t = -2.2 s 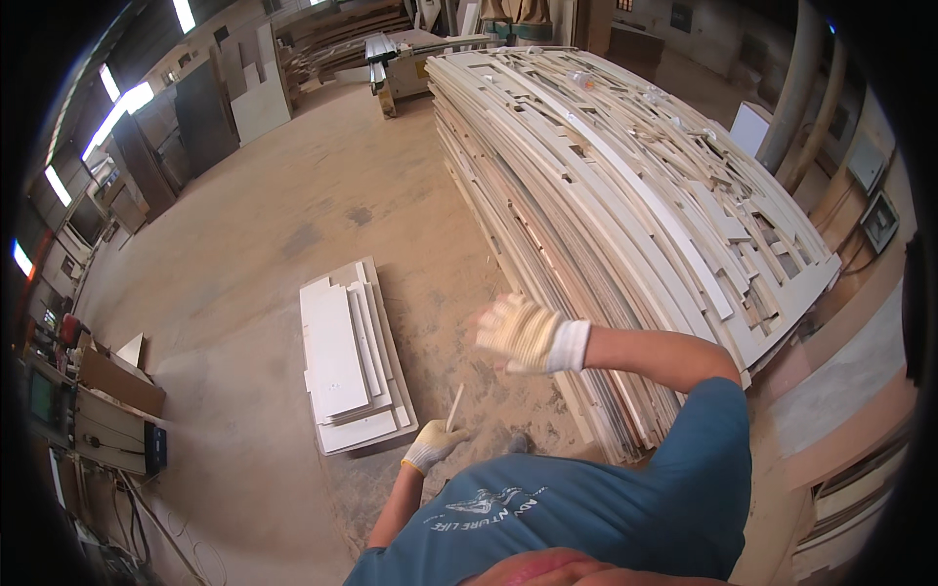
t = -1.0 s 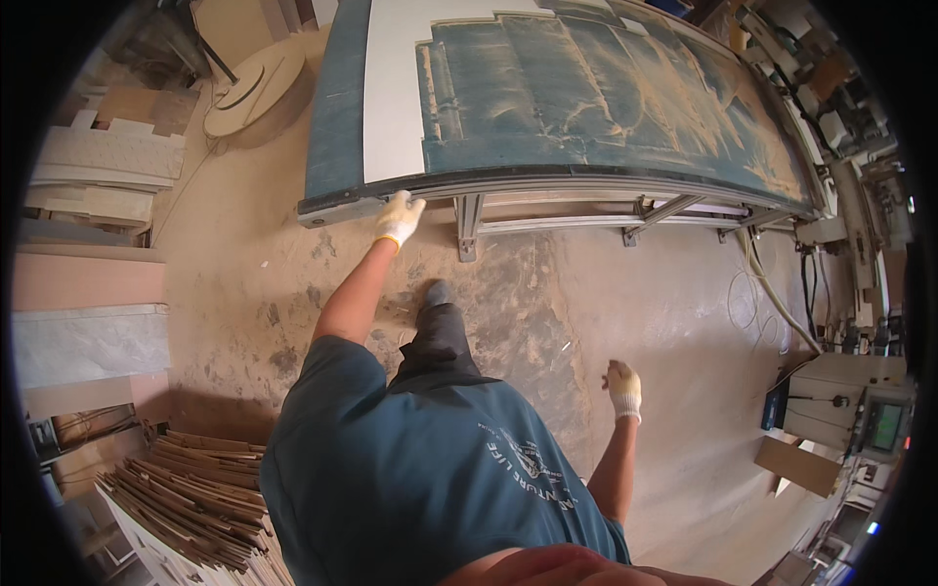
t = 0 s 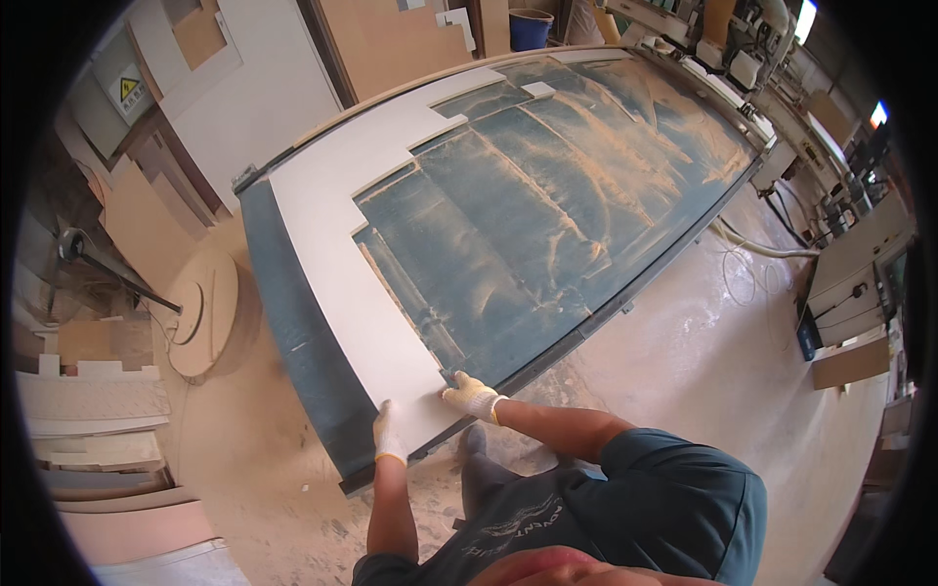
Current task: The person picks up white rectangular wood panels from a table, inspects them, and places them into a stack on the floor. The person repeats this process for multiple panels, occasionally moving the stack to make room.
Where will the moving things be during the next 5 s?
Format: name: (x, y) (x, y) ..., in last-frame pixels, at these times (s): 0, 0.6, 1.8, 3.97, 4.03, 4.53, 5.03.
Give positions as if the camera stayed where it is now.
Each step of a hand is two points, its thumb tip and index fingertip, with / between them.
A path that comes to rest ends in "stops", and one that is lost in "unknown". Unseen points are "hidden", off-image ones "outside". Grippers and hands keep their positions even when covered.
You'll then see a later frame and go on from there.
large white L-shaped panel with stepped edge: (325, 212) (627, 248) (804, 358) (799, 468) (798, 480) outside hidden
left hand: (387, 399)/(400, 402) (670, 392)/(663, 398) (720, 406)/(719, 392) (693, 477)/(678, 474) (692, 489)/(678, 485) outside outside
right hand: (442, 392)/(454, 383) (700, 329)/(694, 331) (816, 345)/(815, 341) (671, 449)/(663, 426) (668, 460)/(660, 435) (655, 518)/(654, 489) (648, 545)/(651, 519)

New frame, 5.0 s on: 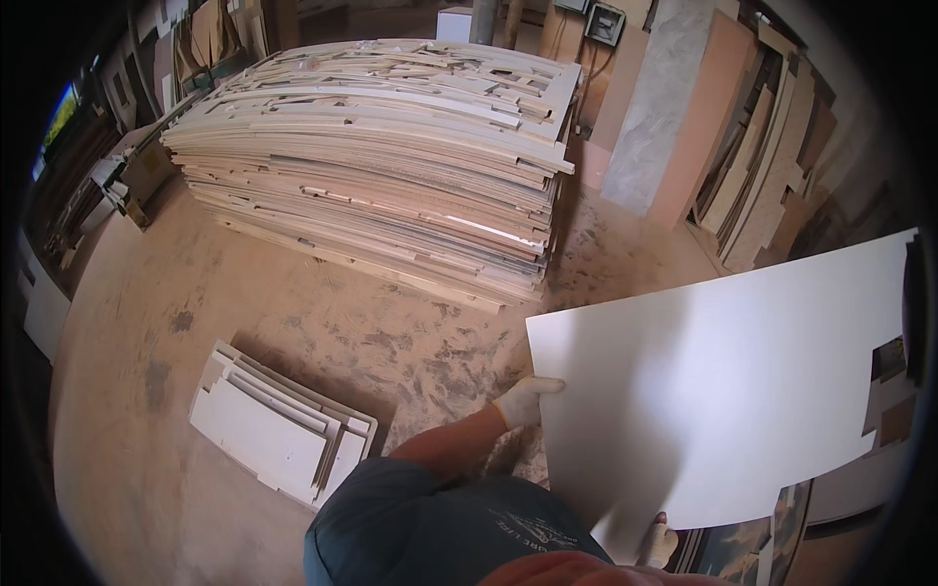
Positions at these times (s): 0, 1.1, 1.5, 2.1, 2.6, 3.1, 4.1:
large white L-shaped panel with stepped edge: (696, 403) (490, 150) (350, 86) (237, 93) (180, 129) (177, 122) (195, 115)
left hand: (559, 383)/(578, 379) (360, 252)/(378, 239) (286, 184)/(303, 171) (208, 150)/(215, 143) (159, 165)/(162, 162) (153, 146)/(157, 144) (172, 133)/(178, 128)
right hand: (661, 514)/(650, 530) (550, 261)/(559, 263) (438, 118)/(456, 148) (280, 60)/(297, 68) (208, 98)/(221, 99) (200, 105)/(208, 108) (210, 135)/(215, 132)

